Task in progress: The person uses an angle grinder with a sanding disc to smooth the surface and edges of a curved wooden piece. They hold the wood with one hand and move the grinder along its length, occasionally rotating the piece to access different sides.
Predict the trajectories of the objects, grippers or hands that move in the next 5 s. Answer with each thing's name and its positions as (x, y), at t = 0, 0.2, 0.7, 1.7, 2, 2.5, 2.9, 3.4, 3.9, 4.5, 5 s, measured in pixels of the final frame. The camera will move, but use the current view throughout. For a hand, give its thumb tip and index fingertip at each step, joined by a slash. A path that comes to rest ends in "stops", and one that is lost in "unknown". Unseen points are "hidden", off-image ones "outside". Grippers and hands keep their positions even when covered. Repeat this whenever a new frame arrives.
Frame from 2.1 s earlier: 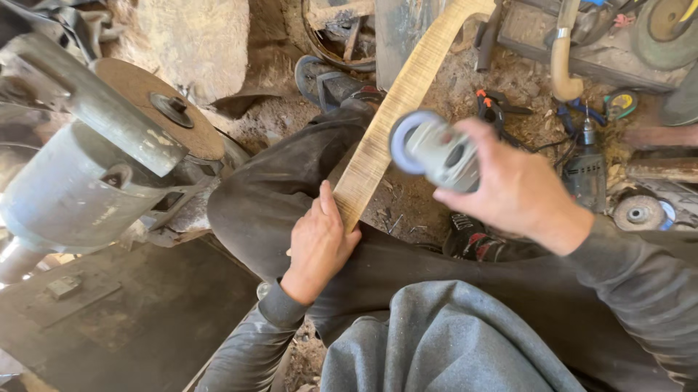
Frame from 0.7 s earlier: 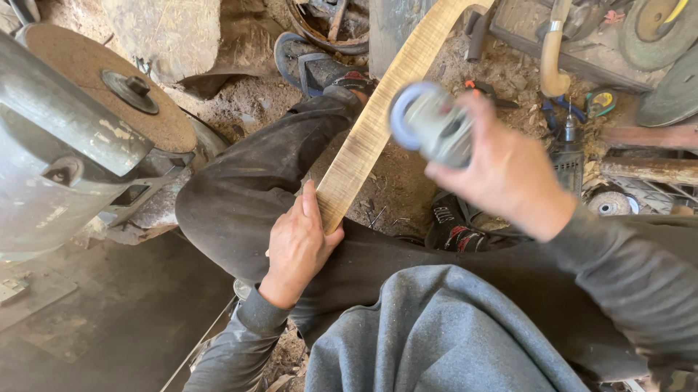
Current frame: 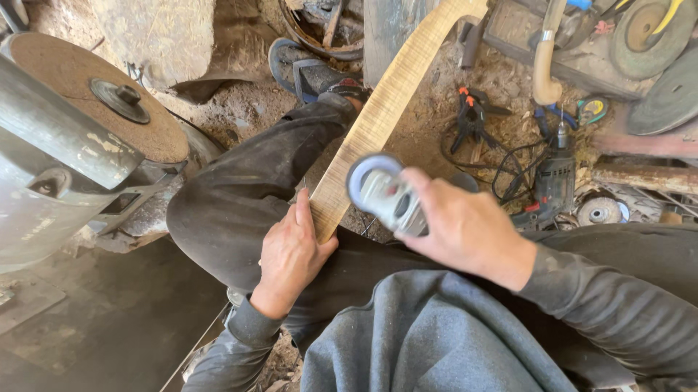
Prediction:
curved wooden piece: (373, 128) (372, 130) (377, 126) (378, 114) (373, 102) (365, 107) (361, 108) (368, 102) (385, 88) (394, 84) (408, 62)
angle grinder with sanding disc: (398, 204) (404, 194) (439, 160) (459, 98) (546, 69) (470, 107) (383, 199) (430, 130) (517, 25) (567, 16) outside
left hand: (336, 239)/(301, 186) (336, 243)/(301, 189) (349, 233)/(312, 181) (350, 219)/(314, 166) (343, 205)/(322, 161) (349, 215)/(304, 155) (343, 216)/(298, 155) (346, 208)/(305, 154) (351, 207)/(313, 151) (364, 208)/(319, 143) (432, 93)/(379, 23)
right hand: (403, 230)/(410, 172) (404, 228)/(410, 172) (427, 196)/(453, 129) (444, 137)/(476, 73) (503, 80)/(581, 4) (443, 135)/(483, 63) (392, 230)/(391, 162) (423, 168)/(441, 107) (476, 49)/outside (520, 28)/outside outside

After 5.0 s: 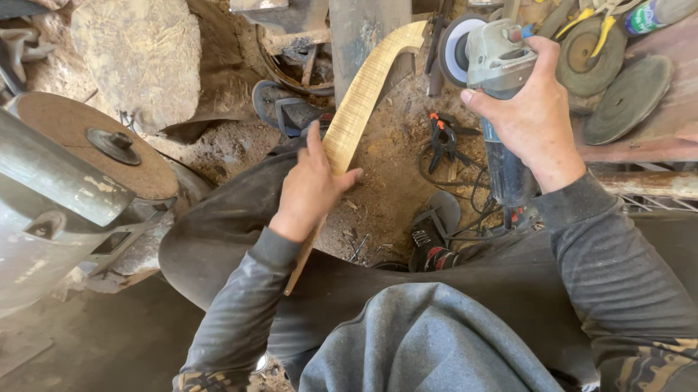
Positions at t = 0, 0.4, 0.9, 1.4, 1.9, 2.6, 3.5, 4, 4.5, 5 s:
curved wooden piece: (337, 152) (352, 165) (358, 169) (362, 166) (362, 162) stops
angle grinder with sanding disc: (499, 100) (498, 97) (496, 99) (495, 93) (453, 111) (506, 87) (456, 97) (485, 78) (471, 86) (457, 73)
left hand: (361, 176)/(309, 124) (366, 187)/(333, 174) (373, 188)/(338, 174) (376, 184)/(342, 170) (376, 182)/(343, 167) (373, 177)/(339, 163) stops
right hand: (467, 97)/(527, 44) (465, 97)/(519, 45) (465, 98)/(515, 51) (459, 96)/(511, 45) (431, 138)/(470, 82) (471, 90)/(523, 43) (433, 123)/(475, 68) (452, 90)/(502, 37) (445, 111)/(488, 55) (432, 96)/(477, 40)

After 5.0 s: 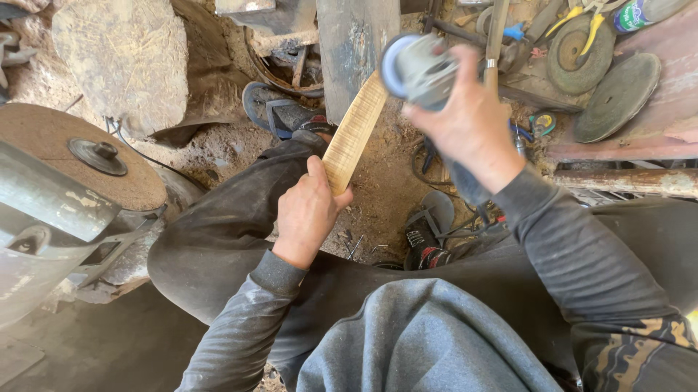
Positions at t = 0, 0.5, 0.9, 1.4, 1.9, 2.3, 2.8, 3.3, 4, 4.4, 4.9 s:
curved wooden piece: (338, 171) (338, 169) (341, 174) (333, 171) (340, 176) (341, 176) (341, 174) (339, 175) (312, 173) (306, 176) (318, 179)
angle grinder with sanding disc: (433, 87) (481, 81) (501, 73) (462, 79) (451, 80) (432, 84) (460, 78) (443, 78) (468, 77) (442, 88) (450, 84)
left hand: (353, 190)/(317, 173) (358, 189)/(310, 150) (343, 188)/(335, 177) (342, 174)/(328, 182) (350, 183)/(340, 188) (353, 183)/(341, 189) (352, 181)/(342, 185) (350, 183)/(341, 183) (323, 176)/(323, 181) (316, 180)/(315, 185) (329, 185)/(324, 190)
right hand: (408, 110)/(451, 54) (449, 74)/(504, 27) (472, 58)/(533, 17) (430, 77)/(483, 32) (415, 84)/(463, 37) (403, 97)/(448, 44) (428, 75)/(479, 31) (411, 78)/(459, 29) (435, 71)/(487, 27) (412, 98)/(460, 43) (415, 96)/(463, 43)

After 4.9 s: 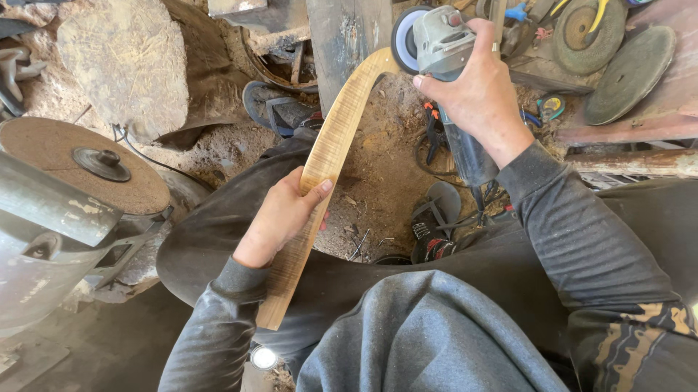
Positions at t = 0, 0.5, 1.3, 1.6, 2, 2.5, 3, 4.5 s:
angle grinder with sanding disc: (450, 73) (418, 89) (385, 105) (430, 82) (417, 88) (433, 84) (407, 99) (488, 66)
left hand: (331, 182)/(327, 187) (335, 182)/(332, 186) (335, 184)/(330, 186) (337, 184)/(332, 187) (337, 188)/(331, 190) (339, 189)/(331, 188) (345, 191)/(335, 185) (332, 178)/(334, 186)
right hand: (414, 88)/(463, 30) (395, 111)/(433, 52) (380, 138)/(408, 74) (396, 100)/(437, 39) (394, 113)/(435, 52) (404, 105)/(445, 44) (391, 127)/(424, 66) (451, 64)/(510, 6)

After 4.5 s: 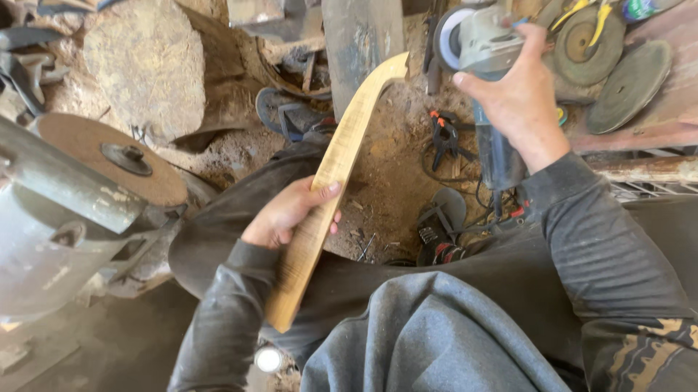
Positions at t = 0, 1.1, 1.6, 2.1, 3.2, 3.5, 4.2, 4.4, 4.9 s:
curved wooden piece: (328, 183) (315, 187) (317, 186) (311, 183) (326, 186) stops
angle grinder with sanding disc: (491, 81) (436, 103) (440, 102) (482, 95) (450, 101) (456, 102) (400, 144) (417, 125) (425, 118)
left hand: (340, 186)/(341, 193) (332, 188)/(328, 192) (333, 189)/(329, 192) (317, 179)/(320, 189) (339, 192)/(335, 194) stops
right hand: (456, 78)/(512, 26) (408, 123)/(449, 65) (418, 124)/(458, 71) (451, 98)/(501, 47) (428, 120)/(470, 67) (434, 122)/(478, 67) (394, 176)/(419, 117) (403, 156)/(435, 101) (411, 149)/(446, 95)

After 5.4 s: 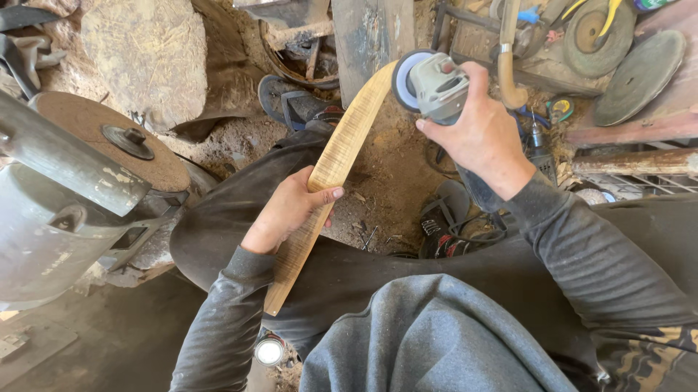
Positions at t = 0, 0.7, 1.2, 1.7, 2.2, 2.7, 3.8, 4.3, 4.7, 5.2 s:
curved wooden piece: (324, 182) (327, 179) (327, 179) (326, 179) (332, 176) (339, 159) (331, 178) stops
angle grinder with sanding disc: (446, 102) (468, 94) (462, 97) (403, 109) (469, 93) (511, 83) (479, 100) (497, 97) (467, 93) (468, 89)
left hand: (341, 191)/(333, 188) (343, 189)/(332, 190) (342, 189)/(332, 190) (342, 187)/(328, 187) (344, 187)/(321, 188) (348, 169)/(331, 168) (343, 183)/(339, 186) (342, 180)/(340, 182) (341, 182)/(334, 184) (341, 181)/(332, 185)
right hand: (417, 125)/(456, 69) (434, 100)/(484, 48) (430, 106)/(479, 53) (390, 141)/(421, 81) (435, 92)/(485, 36) (482, 79)/(536, 35) (446, 105)/(499, 55) (462, 93)/(521, 47) (437, 98)/(488, 50) (431, 97)/(484, 47)

